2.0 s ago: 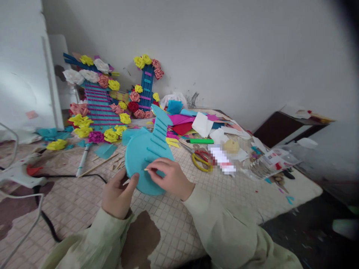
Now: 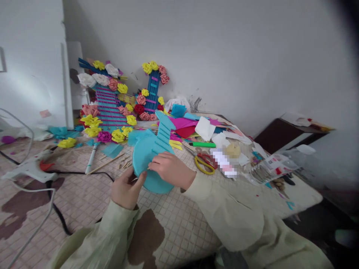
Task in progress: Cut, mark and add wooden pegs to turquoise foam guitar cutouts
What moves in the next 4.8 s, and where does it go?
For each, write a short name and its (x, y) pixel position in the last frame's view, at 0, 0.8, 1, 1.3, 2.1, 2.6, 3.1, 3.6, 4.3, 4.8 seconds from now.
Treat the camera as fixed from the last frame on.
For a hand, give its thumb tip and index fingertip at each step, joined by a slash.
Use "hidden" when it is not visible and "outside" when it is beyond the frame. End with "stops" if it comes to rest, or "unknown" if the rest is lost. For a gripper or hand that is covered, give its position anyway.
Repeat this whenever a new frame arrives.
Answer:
turquoise foam guitar cutout: (155, 152) (156, 153) (156, 154) (157, 153) (161, 154) (161, 155) (164, 155) (153, 150) (159, 158) (160, 159)
small wooden peg: hidden hidden hidden hidden (148, 171) (149, 171) (149, 171) (142, 165) (148, 171) (150, 174)
left hand: (146, 173)/(144, 171) (140, 176)/(139, 180) (142, 176)/(139, 181) (144, 175)/(140, 179) (149, 174)/(144, 169) (150, 174)/(146, 169) (149, 175)/(146, 170) (141, 169)/(136, 162) (146, 176)/(145, 170) unknown
right hand: (151, 169)/(152, 170) (144, 174)/(147, 179) (146, 173)/(147, 176) (146, 174)/(148, 176) (148, 168)/(147, 172) (152, 169)/(148, 173) (151, 170)/(147, 173) (178, 149)/(181, 138) (199, 160)/(198, 154) (202, 163)/(204, 156)

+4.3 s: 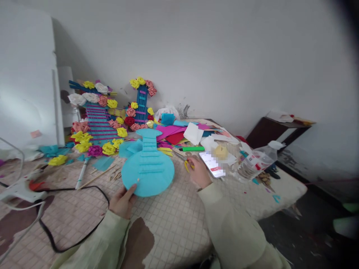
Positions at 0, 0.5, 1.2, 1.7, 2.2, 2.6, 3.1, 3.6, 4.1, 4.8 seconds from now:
red and yellow handled scissors: (188, 162) (191, 164) (192, 166) (193, 167) (202, 204) (200, 216) (179, 200) (179, 160) (160, 161) (153, 163)
small wooden peg: (138, 180) (139, 182) (141, 187) (141, 187) (141, 187) (141, 187) (141, 187) (141, 187) (141, 187) hidden
right hand: (187, 165)/(186, 158) (191, 167)/(193, 160) (190, 169)/(192, 161) (189, 168)/(192, 168) (198, 192)/(191, 197) (191, 206)/(193, 191) (172, 206)/(170, 189) (184, 146)/(176, 154) (167, 152)/(164, 161) (161, 155)/(160, 162)

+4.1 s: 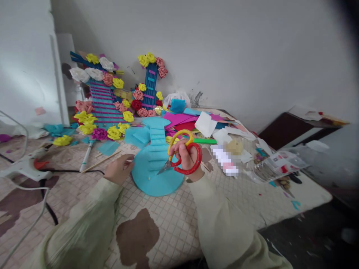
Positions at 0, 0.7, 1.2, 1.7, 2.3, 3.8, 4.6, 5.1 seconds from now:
red and yellow handled scissors: (178, 155) (175, 158) (173, 159) (169, 160) (167, 160) (179, 154) (164, 143) (170, 146)
right hand: (181, 143)/(175, 152) (174, 146)/(171, 154) (170, 147)/(168, 157) (160, 153)/(163, 162) (158, 152)/(160, 161) (177, 141)/(174, 151) (191, 138)/(199, 125) (190, 137)/(172, 129)

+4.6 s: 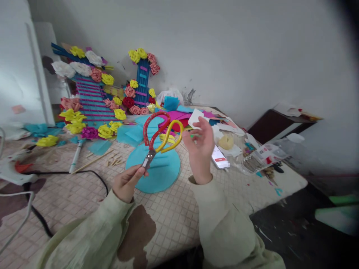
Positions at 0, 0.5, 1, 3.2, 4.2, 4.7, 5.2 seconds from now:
red and yellow handled scissors: (159, 140) (164, 143) (171, 147) (167, 152) (164, 154) (167, 152) (164, 154)
left hand: (145, 169)/(147, 175) (149, 174)/(154, 181) (153, 178)/(156, 174) stops
right hand: (184, 134)/(192, 121) (184, 132)/(166, 125) (192, 139)/(171, 139) (187, 149)/(165, 147) (180, 152)/(160, 155) (186, 149)/(163, 149) (182, 156)/(160, 155)

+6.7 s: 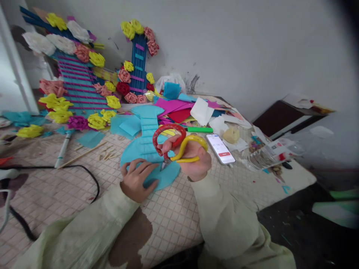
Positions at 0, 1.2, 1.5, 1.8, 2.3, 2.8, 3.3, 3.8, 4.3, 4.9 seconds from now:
red and yellow handled scissors: (176, 147) (171, 152) (173, 149) (191, 139) (149, 142) (156, 144) (182, 148) (180, 149) stops
left hand: (157, 178)/(158, 166) (157, 179)/(158, 168) (156, 178)/(159, 169) (157, 178)/(160, 168) (144, 178)/(150, 177) (147, 178)/(156, 178) (163, 177)/(162, 166) (163, 177)/(161, 161) stops
right hand: (201, 148)/(176, 150) (191, 153)/(166, 152) (191, 150)/(169, 150) (230, 139)/(190, 130) (138, 163)/(144, 113) (150, 154)/(188, 118) (176, 135)/(190, 129) (169, 137)/(182, 129) (169, 140)/(180, 131) (168, 142)/(178, 130)

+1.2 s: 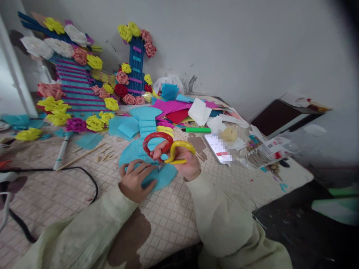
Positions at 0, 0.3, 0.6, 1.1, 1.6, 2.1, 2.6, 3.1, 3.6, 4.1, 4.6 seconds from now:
red and yellow handled scissors: (167, 152) (169, 150) (185, 139) (145, 142) (152, 145) (178, 148) (177, 149) (176, 150) (175, 151) (168, 154) (174, 156)
left hand: (155, 179)/(157, 168) (155, 178)/(158, 170) (155, 178)/(158, 168) (141, 178)/(148, 177) (145, 178)/(154, 178) (161, 177)/(160, 167) (161, 178)/(159, 161) stops
right hand: (186, 152)/(163, 152) (186, 150)/(165, 151) (222, 139)/(184, 131) (131, 163)/(139, 114) (146, 155)/(183, 118) (172, 135)/(186, 129) (165, 137)/(179, 130) (165, 141)/(176, 132) (164, 142)/(175, 130) (151, 152)/(162, 135) (157, 147)/(170, 129)

